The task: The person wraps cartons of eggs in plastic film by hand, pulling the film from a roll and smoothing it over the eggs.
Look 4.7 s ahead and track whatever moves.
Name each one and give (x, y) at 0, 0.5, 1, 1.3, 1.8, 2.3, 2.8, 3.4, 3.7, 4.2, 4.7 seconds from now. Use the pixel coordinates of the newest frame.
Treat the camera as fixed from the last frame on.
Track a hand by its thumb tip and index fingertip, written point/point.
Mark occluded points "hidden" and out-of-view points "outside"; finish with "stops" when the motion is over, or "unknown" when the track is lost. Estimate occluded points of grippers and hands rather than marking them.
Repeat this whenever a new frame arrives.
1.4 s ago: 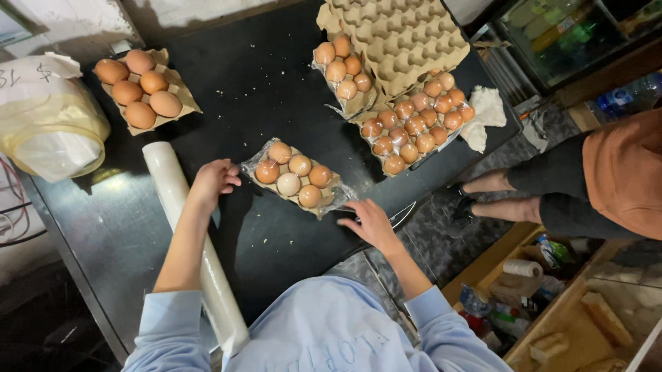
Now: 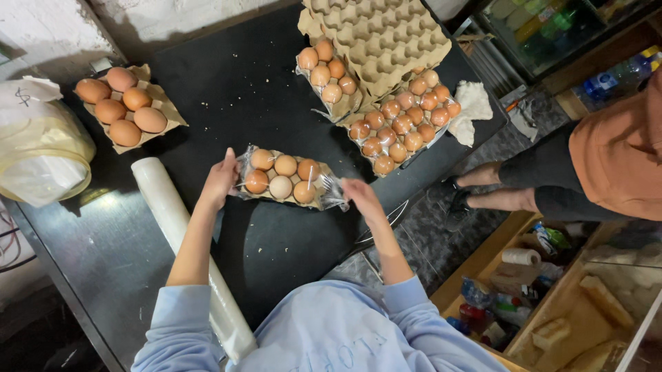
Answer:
left hand: (231, 156)/(242, 178) (225, 158)/(224, 173) (241, 158)/(233, 169) (249, 160)/(239, 168) (253, 162)/(240, 166) (252, 163)/(243, 167) (252, 158)/(243, 168) (231, 156)/(235, 165) (245, 158)/(252, 169) (233, 170)/(254, 178) (233, 172)/(235, 176)
right hand: (343, 185)/(342, 191) (351, 180)/(354, 182) (344, 184)/(345, 181) (330, 186)/(327, 181) (326, 191)/(323, 183) (317, 165)/(322, 168) (299, 183)/(319, 171) (324, 164)/(314, 167) (327, 167)/(313, 163) stops

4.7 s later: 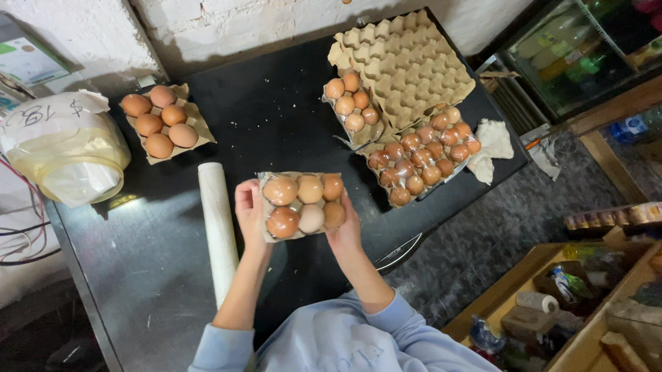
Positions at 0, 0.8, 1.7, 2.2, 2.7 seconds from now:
film-wrapped six-egg carton with one pale egg: (304, 205) (297, 198) (292, 199) (278, 210) (296, 200)
left hand: (255, 192)/(257, 196) (251, 215)/(273, 207) (254, 195)/(273, 201) (231, 193)/(253, 185) (253, 188)/(258, 175)
right hand: (345, 198)/(334, 193) (349, 195)/(342, 180) (336, 199)/(332, 184) (323, 211)/(319, 198) (337, 203)/(329, 196)

